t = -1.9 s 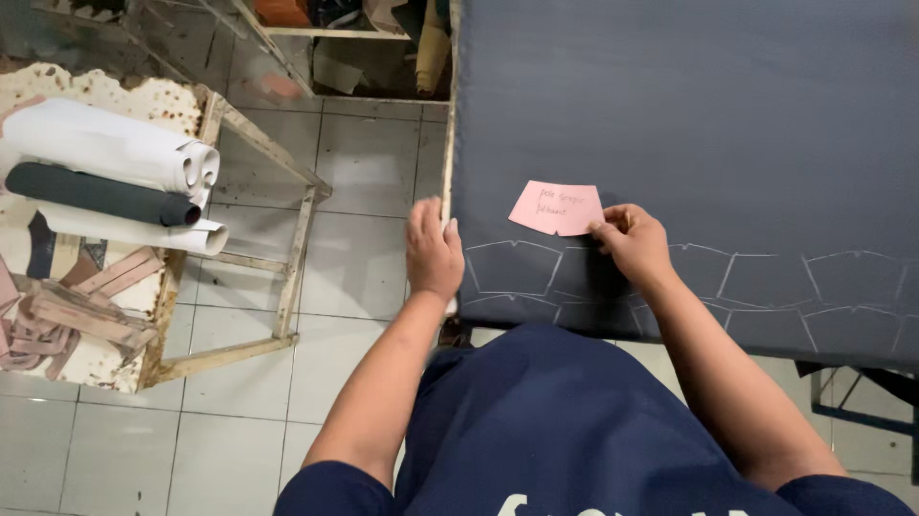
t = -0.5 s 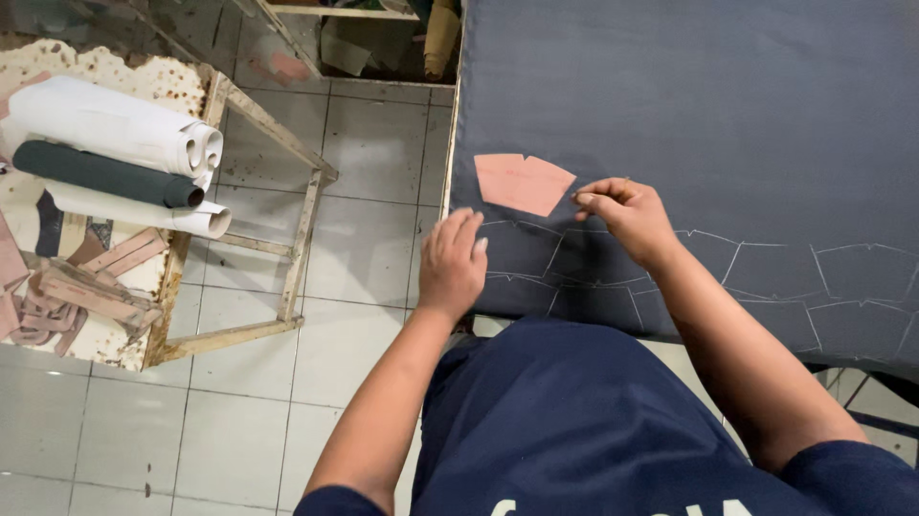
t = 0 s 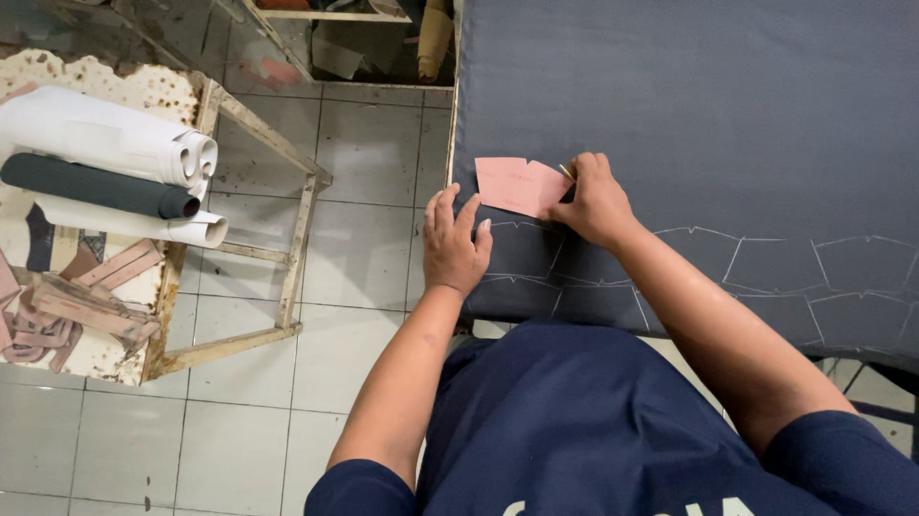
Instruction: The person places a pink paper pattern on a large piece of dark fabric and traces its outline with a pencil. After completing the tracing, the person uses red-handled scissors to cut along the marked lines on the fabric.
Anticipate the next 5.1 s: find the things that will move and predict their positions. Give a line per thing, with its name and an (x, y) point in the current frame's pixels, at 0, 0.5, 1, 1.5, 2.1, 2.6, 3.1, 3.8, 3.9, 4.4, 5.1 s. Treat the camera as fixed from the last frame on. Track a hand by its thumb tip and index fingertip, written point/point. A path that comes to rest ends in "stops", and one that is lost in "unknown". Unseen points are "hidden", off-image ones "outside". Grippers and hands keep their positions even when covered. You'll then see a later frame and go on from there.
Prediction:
pink paper pattern: (521, 186) (513, 188) (513, 186) (513, 189) (514, 188) (514, 187) (512, 187) (512, 185) (512, 185) (511, 185) (491, 184)
small yellow pencil: (566, 171) (566, 160) (565, 155) (564, 157) (561, 156) (560, 157) (557, 160) (555, 159) (556, 159) (552, 162) (514, 173)
left hand: (486, 227)/(476, 200) (483, 225)/(476, 202) (482, 225)/(478, 201) (482, 225)/(480, 206) (483, 224)/(480, 206) (485, 214)/(481, 188) (479, 213)/(473, 184) (481, 211)/(474, 184) (481, 212)/(474, 183) (479, 212)/(475, 182) (533, 224)/(523, 188)
right hand: (546, 212)/(572, 175) (547, 176)/(553, 172) (547, 174)/(554, 169) (549, 174)/(554, 170) (548, 177)/(555, 171) (546, 177)/(560, 174) (543, 178)/(556, 177) (544, 175)/(555, 169) (545, 173)/(556, 168) (542, 174)/(554, 166) (491, 166)/(495, 164)

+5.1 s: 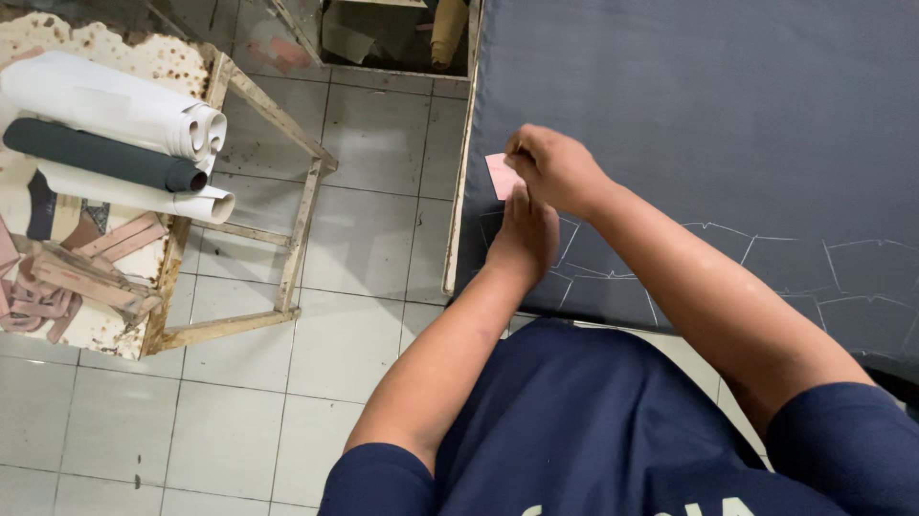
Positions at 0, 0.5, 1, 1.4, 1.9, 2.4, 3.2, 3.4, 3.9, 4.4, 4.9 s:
pink paper pattern: (505, 176) (499, 168) (504, 178) (523, 173) (528, 171) (531, 169) (555, 180) (554, 181) (549, 171) (537, 180) (608, 165)
small yellow pencil: (530, 166) (498, 173) (508, 159) (515, 147) (541, 151) (554, 148) (583, 185) (578, 195) hidden hidden hidden
left hand: (546, 219)/(537, 182) (543, 229)/(543, 196) (539, 224)/(539, 194) (543, 218)/(541, 195) (545, 218)/(545, 198) (539, 221)/(546, 203) (548, 162)/(543, 188) (543, 151)/(536, 185) (528, 145)/(533, 175) (527, 213)/(525, 192) (527, 214)/(518, 174)
right hand: (508, 157)/(512, 155) (490, 181)/(500, 183) (484, 145)/(487, 145) (515, 143)/(520, 139) (544, 150)/(547, 149) (556, 147)/(560, 143) (578, 189)/(583, 188) (575, 203)/(577, 201) (532, 206)/(527, 198) (559, 193)/(575, 166) (656, 181)/(663, 174)

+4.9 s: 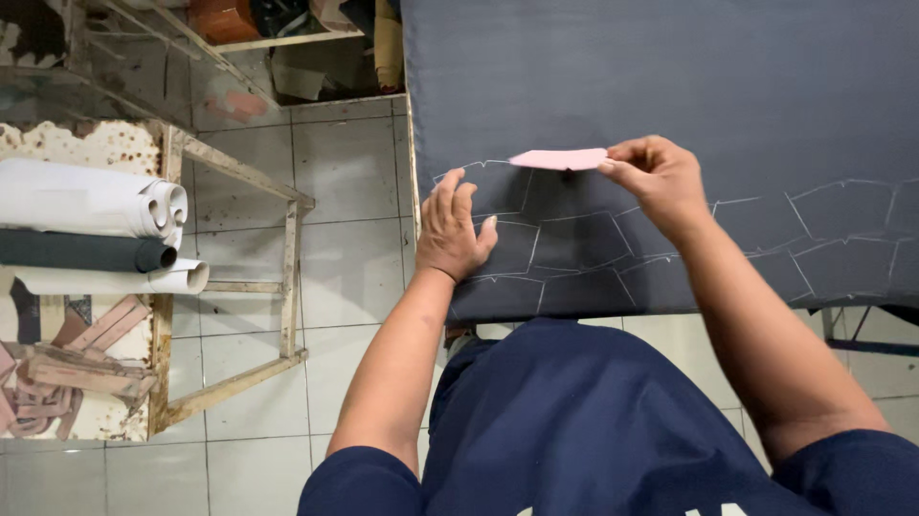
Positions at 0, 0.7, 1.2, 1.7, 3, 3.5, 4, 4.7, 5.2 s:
pink paper pattern: (560, 159) (571, 185) (571, 186) (570, 186) (592, 169) (542, 187) (570, 178) (591, 182) (590, 181)
small yellow pencil: hidden (634, 171) (635, 171) (634, 170) (532, 188) (563, 168) (594, 149) (632, 191) hidden
left hand: (492, 222)/(474, 185) (529, 214)/(525, 204) (524, 214)/(524, 205) (524, 212)/(524, 205) (574, 230)/(572, 194) (569, 230)/(569, 198) (567, 226)/(580, 199) (578, 205)/(587, 200) (586, 181)/(583, 199)
right hand: (609, 165)/(616, 157) (610, 183)/(615, 176) (609, 183)/(613, 180) (606, 182)/(612, 184) (526, 189)/(526, 184) (534, 153)/(537, 157) (590, 140)/(595, 142) (634, 185)/(637, 185) (594, 210)/(599, 209)

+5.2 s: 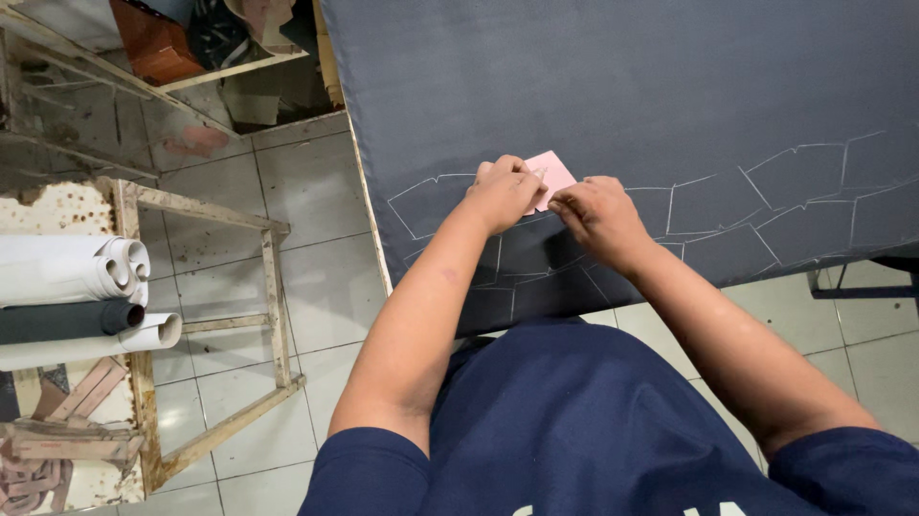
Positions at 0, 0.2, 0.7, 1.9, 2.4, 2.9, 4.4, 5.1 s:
pink paper pattern: (547, 175) (547, 173) (547, 172) (557, 141) (622, 154) (605, 155) (600, 158) (596, 156)
small yellow pencil: hidden hidden hidden (620, 138) (694, 141) (675, 122) (650, 124) (648, 112)
left hand: (541, 175)/(543, 193) (541, 176)/(543, 193) (541, 174)/(543, 193) (496, 207)/(481, 182) (491, 206)/(480, 184) (538, 191)/(529, 170) (573, 179)/(551, 162) (642, 206)/(603, 167)
right hand: (552, 205)/(558, 203) (549, 208)/(553, 205) (543, 211)/(547, 207) (601, 144)/(599, 139) (670, 154)/(666, 137) (648, 139)/(656, 121) (634, 145)/(647, 128) (635, 143)/(649, 111)

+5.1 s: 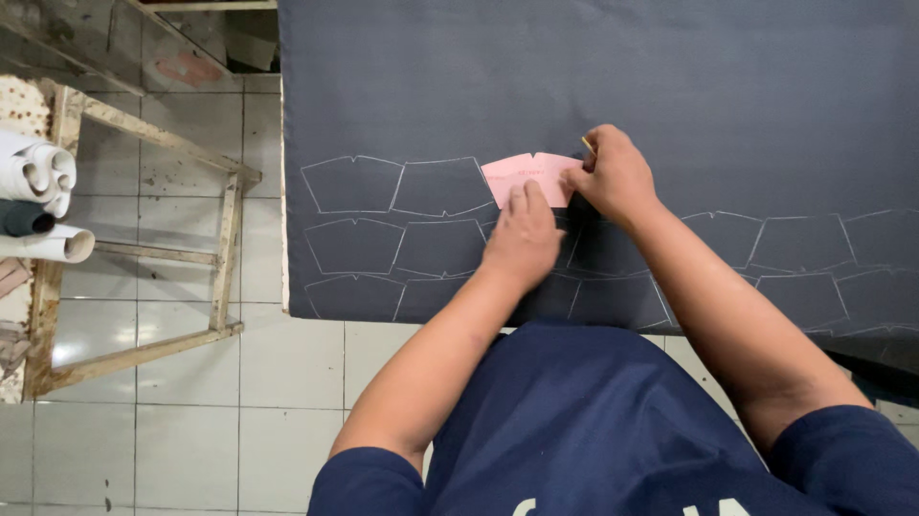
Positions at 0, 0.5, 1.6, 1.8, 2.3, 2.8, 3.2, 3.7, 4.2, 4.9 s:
pink paper pattern: (530, 176) (528, 164) (509, 175) (521, 172) (525, 171) (526, 169) (544, 171) (554, 175) stops
small yellow pencil: (587, 145) (497, 179) (526, 151) (532, 146) (536, 147) (544, 145) (585, 152) (592, 162) (584, 203) (588, 182)
left hand: (563, 237)/(534, 189) (580, 256)/(548, 197) (563, 250)/(535, 196) (562, 249)/(538, 193) (561, 249)/(543, 189) (561, 245)/(548, 183) (554, 209)/(552, 183) (554, 177)/(545, 187) (548, 151)/(538, 167) (535, 143)/(542, 168)
right hand: (568, 173)/(590, 144) (487, 187)/(496, 188) (505, 149)/(510, 148) (531, 144)/(532, 141) (539, 144)/(539, 140) (546, 140)/(550, 138) (586, 146)/(590, 142) (591, 161)/(594, 158) (583, 203)/(588, 203) (530, 211)/(524, 207)

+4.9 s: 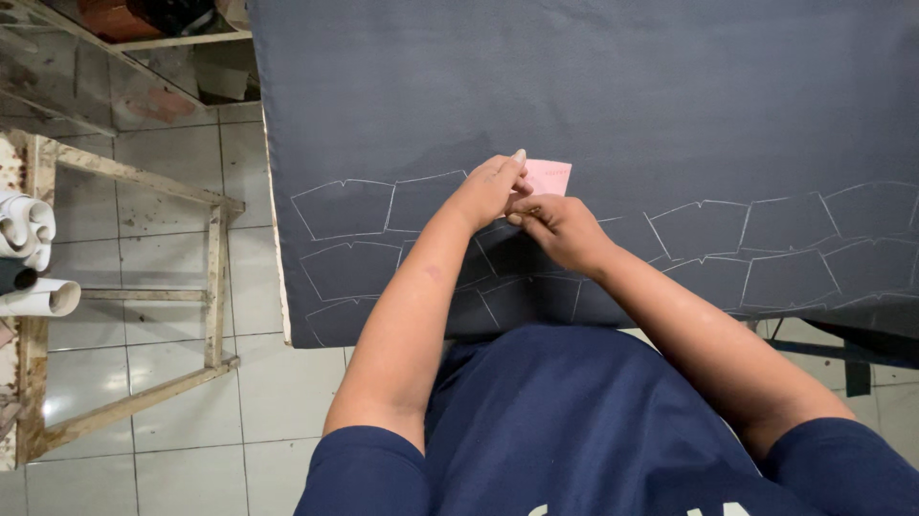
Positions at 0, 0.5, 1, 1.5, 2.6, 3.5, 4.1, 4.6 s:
pink paper pattern: (543, 178) (521, 182) (617, 160) (647, 166) (606, 180) (604, 182) (604, 181) (585, 180)
small yellow pencil: (574, 185) (575, 171) (673, 153) hidden hidden hidden hidden hidden
left hand: (518, 151)/(527, 174) (538, 250)/(537, 200) (507, 225)/(478, 195) (508, 229)/(484, 205) (562, 210)/(560, 209) (562, 210)/(559, 211) (562, 215)/(571, 203) (614, 217)/(607, 192)
right hand: (521, 219)/(514, 215) (549, 203)/(569, 160) (647, 164)/(656, 157) (692, 173)/(704, 150) (643, 182)/(651, 180) (642, 185)/(651, 185) (638, 186)/(650, 184) (612, 149)/(609, 149)

